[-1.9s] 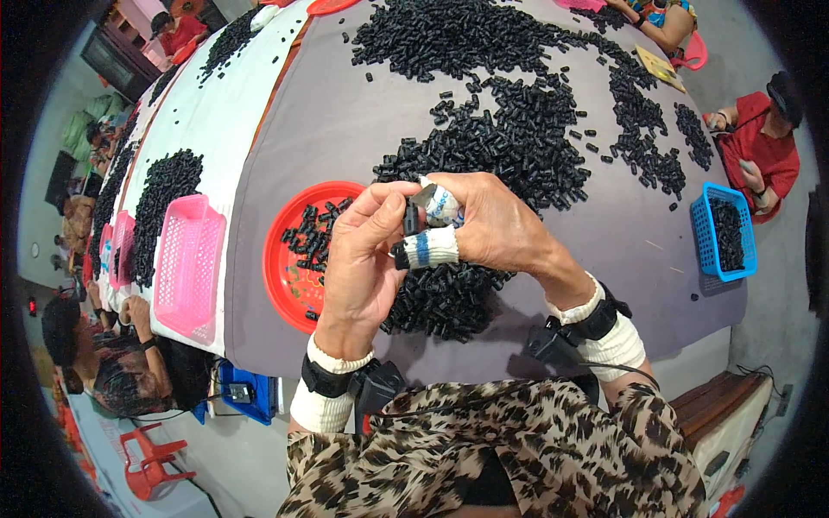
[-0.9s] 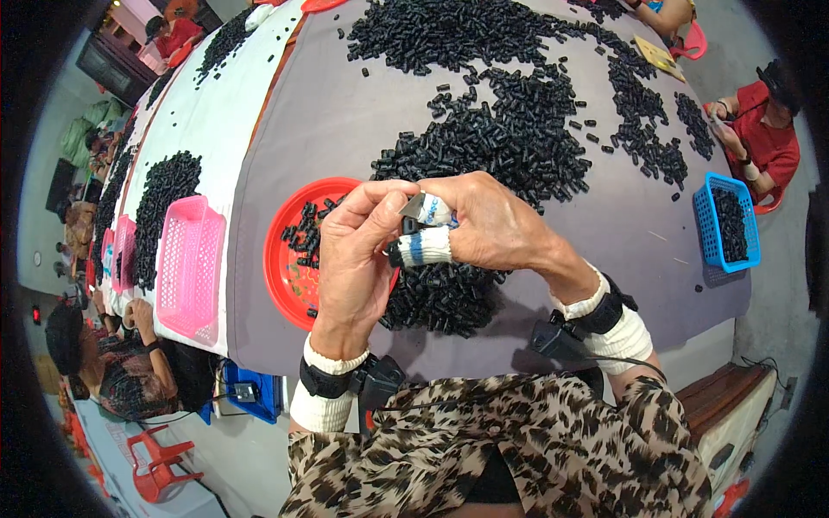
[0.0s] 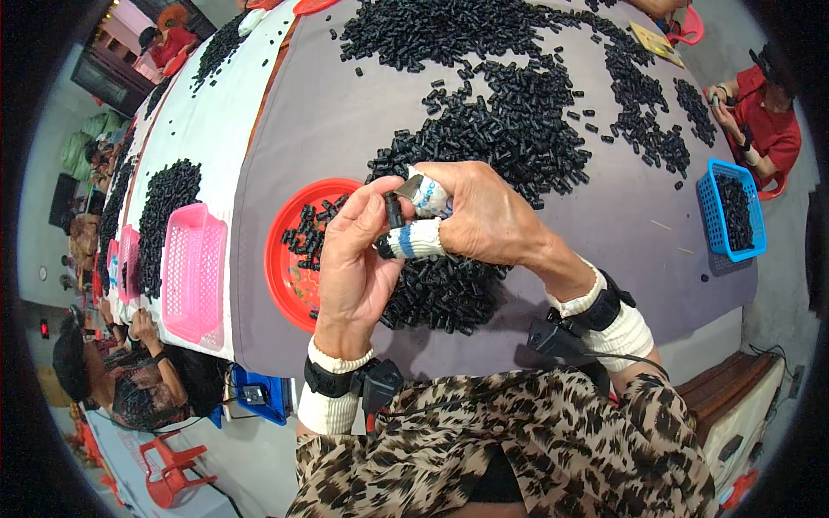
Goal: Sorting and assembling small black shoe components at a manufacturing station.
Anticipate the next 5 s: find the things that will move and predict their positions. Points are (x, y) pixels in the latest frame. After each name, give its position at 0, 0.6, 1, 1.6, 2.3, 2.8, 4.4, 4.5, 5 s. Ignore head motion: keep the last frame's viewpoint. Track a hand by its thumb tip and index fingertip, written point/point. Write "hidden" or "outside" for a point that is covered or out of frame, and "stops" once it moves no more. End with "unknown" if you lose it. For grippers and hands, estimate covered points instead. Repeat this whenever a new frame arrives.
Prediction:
small knife with cloth-wrapped handle: (425, 194) (418, 206) (416, 214) (421, 202) (420, 211) (423, 211) (448, 173) (470, 159) (484, 184)
small black cylindrical piece: (394, 210) (396, 223) (396, 229) (397, 217) (400, 224) (402, 221) hidden hidden hidden
left hand: (371, 196)/(393, 179) (375, 204)/(392, 184) (379, 209)/(392, 192) (372, 203)/(392, 183) (374, 209)/(394, 187) (379, 208)/(396, 190) (307, 211)/(310, 199) (349, 214)/(351, 204) (437, 235)/(436, 229)
right hand: (400, 240)/(417, 216) (399, 244)/(420, 221) (402, 249)/(413, 226) (396, 248)/(417, 219) (419, 241)/(421, 223) (404, 252)/(418, 220) (435, 205)/(459, 197) (467, 189)/(481, 187) (476, 209)/(484, 205)

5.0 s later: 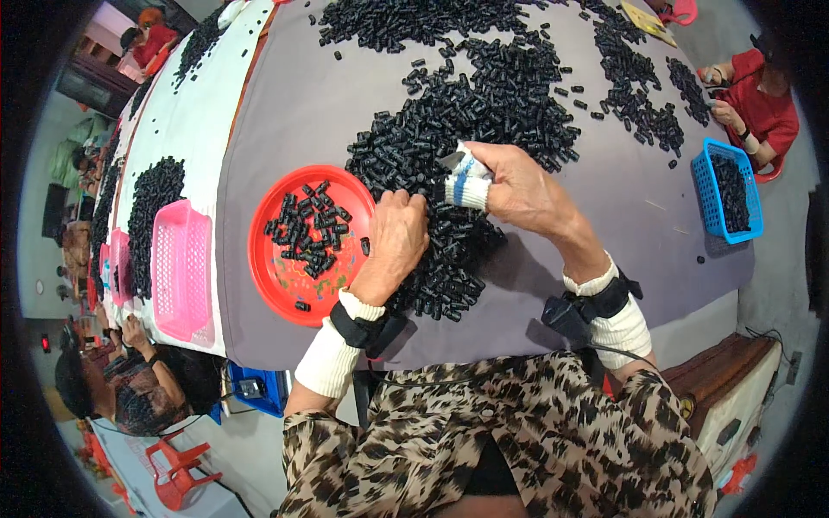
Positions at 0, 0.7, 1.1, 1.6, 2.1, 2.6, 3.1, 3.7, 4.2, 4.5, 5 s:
small knife with cloth-wrapped handle: (462, 163) (414, 171) (392, 175) (396, 169) (392, 178) (389, 181) (387, 186) (397, 180) (393, 186) (393, 189) (400, 180)
small black cylindrical piece: hidden (366, 186) (361, 198) (363, 193) (362, 195) (368, 201) (369, 207) (372, 201) (372, 209) (373, 210) (366, 200)
left hand: (419, 218)/(418, 212) (337, 177)/(362, 160) (332, 188)/(356, 167) (341, 190)/(358, 161) (339, 193)/(355, 163) (344, 194)/(361, 164) (345, 193)/(362, 166) (347, 187)/(367, 164) (346, 192)/(365, 172) (352, 191)/(369, 172) (340, 188)/(360, 165)
right hand: (454, 189)/(463, 185) (385, 221)/(403, 194) (369, 229)/(388, 199) (367, 220)/(390, 191) (370, 235)/(392, 200) (371, 236)/(399, 198) (372, 230)/(395, 204) stops

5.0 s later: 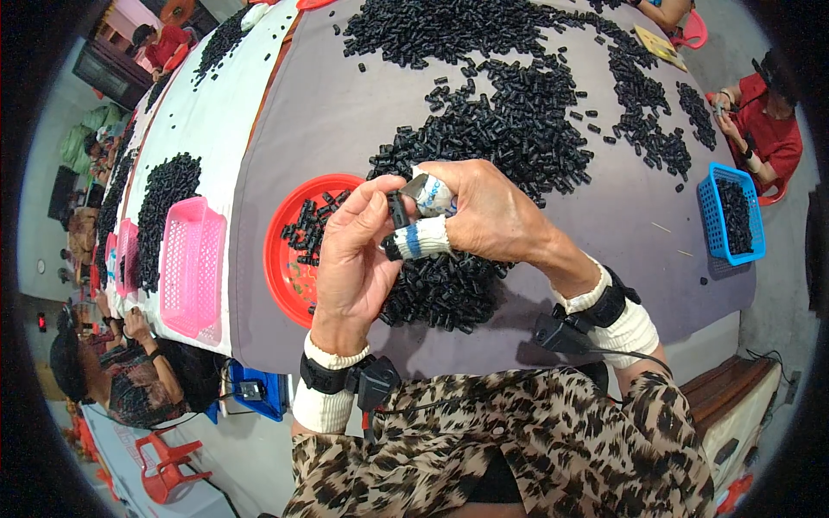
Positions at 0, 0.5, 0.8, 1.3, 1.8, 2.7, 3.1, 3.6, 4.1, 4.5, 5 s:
small knife with cloth-wrapped handle: (430, 193) (427, 194) (430, 194) (421, 202) (421, 204) (459, 167) (491, 176) (500, 188) (441, 172) (435, 173) (441, 168)
left hand: (373, 196)/(393, 176) (390, 200)/(403, 180) (375, 201)/(400, 184) (378, 207)/(399, 183) (378, 200)/(397, 181) (308, 218)/(307, 204) (464, 267)/(458, 252) (465, 256)/(466, 242) (373, 189)/(390, 171) (373, 190)/(387, 176) (357, 185)/(373, 172)
right hand: (401, 241)/(420, 215) (401, 241)/(423, 217) (403, 241)/(424, 214) (405, 245)/(420, 213) (402, 243)/(418, 214) (451, 193)/(458, 189) (500, 195)/(500, 192) (501, 210)/(508, 208) (416, 213)/(429, 188) (405, 206)/(407, 180) (405, 197)/(414, 173)

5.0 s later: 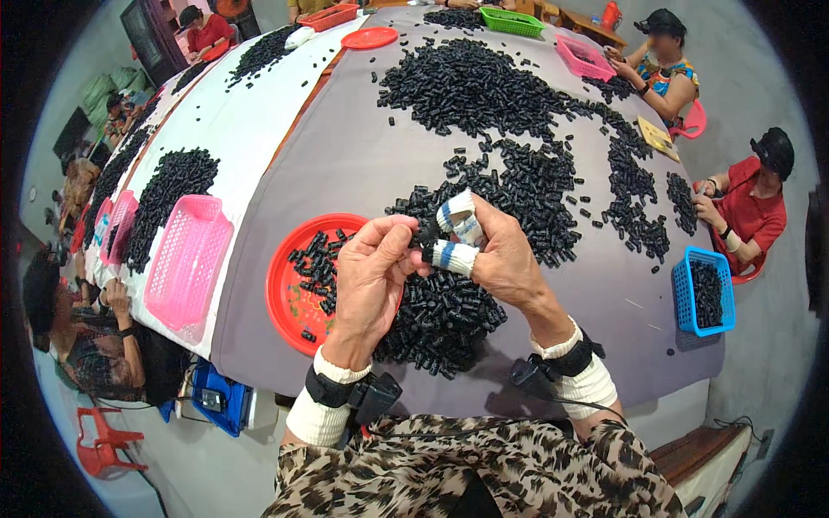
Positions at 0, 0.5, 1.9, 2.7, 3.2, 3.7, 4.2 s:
small knife with cloth-wrapped handle: (466, 229) (470, 225) (455, 240) (450, 249) (453, 240) (460, 237) (448, 246)
small black cylindrical piece: (420, 241) (432, 223) (428, 247) (431, 253) (431, 247) (431, 246) (430, 256)
left hand: (396, 228)/(408, 221) (414, 211)/(417, 204) (411, 240)/(424, 218) (420, 239)/(429, 220) (422, 244)/(430, 219) (415, 234)/(432, 217) (416, 236)/(433, 225)
right hand: (434, 247)/(443, 229) (437, 244)/(445, 228) (423, 277)/(446, 255) (427, 281)/(446, 265) (428, 271)/(450, 255) (434, 265)/(449, 249) (425, 279)/(439, 256)

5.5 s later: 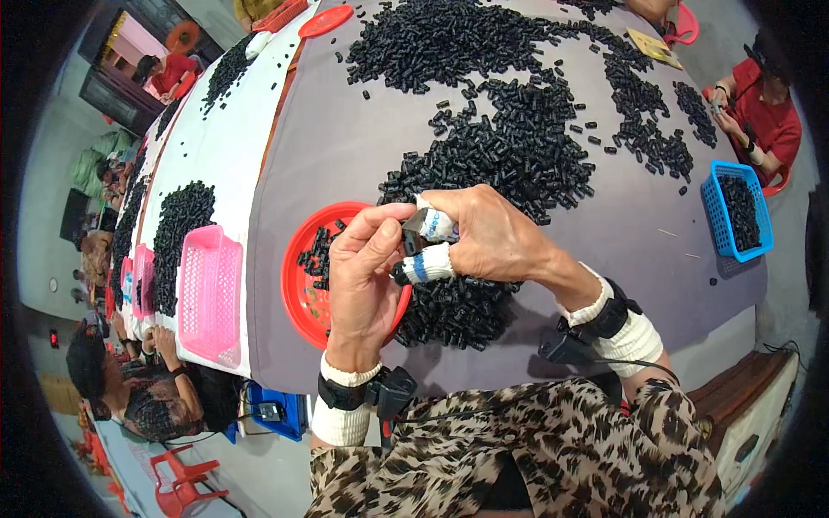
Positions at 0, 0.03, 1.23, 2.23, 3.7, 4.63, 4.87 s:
left hand: (394, 215)/(405, 202) (392, 216)/(403, 202) (404, 231)/(415, 217) stops
right hand: (412, 264)/(433, 234) (413, 265)/(431, 234) (417, 274)/(427, 249) (423, 269)/(437, 244) stops

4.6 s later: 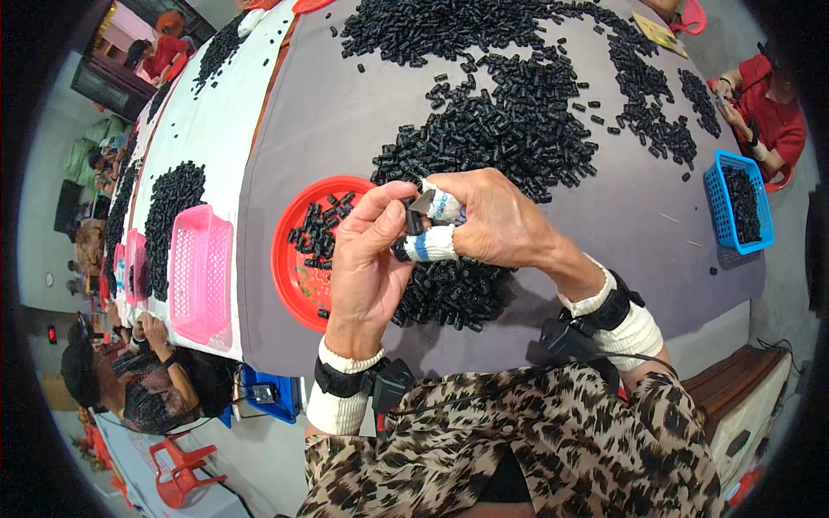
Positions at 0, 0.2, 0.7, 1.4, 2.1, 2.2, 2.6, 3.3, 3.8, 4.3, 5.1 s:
small knife with cloth-wrapped handle: (438, 205) (435, 207) (433, 214) (435, 204) (445, 162) (445, 153) (435, 150) (452, 164) (457, 156) (471, 194) (472, 213)
small black cylindrical piece: (412, 219) (412, 222) (414, 226) (370, 212) hidden hidden hidden hidden hidden hidden hidden
left hand: (390, 204)/(405, 185) (393, 205)/(405, 187) (392, 205)/(405, 189) (352, 204)/(360, 186) (425, 212)/(421, 206) (426, 210)/(422, 207) (426, 209)/(413, 195) (444, 238)/(442, 231) (444, 236)/(442, 229) (419, 196)/(419, 187) (447, 196)/(440, 190)
right hand: (415, 245)/(435, 220) (414, 248)/(434, 220) (423, 243)/(438, 219) (409, 242)/(435, 222) (410, 180)/(414, 164) (416, 176)/(417, 158) (411, 179)/(410, 171) (409, 177)/(419, 148) (429, 186)/(421, 154) (472, 179)/(422, 162) (478, 207)/(418, 159)

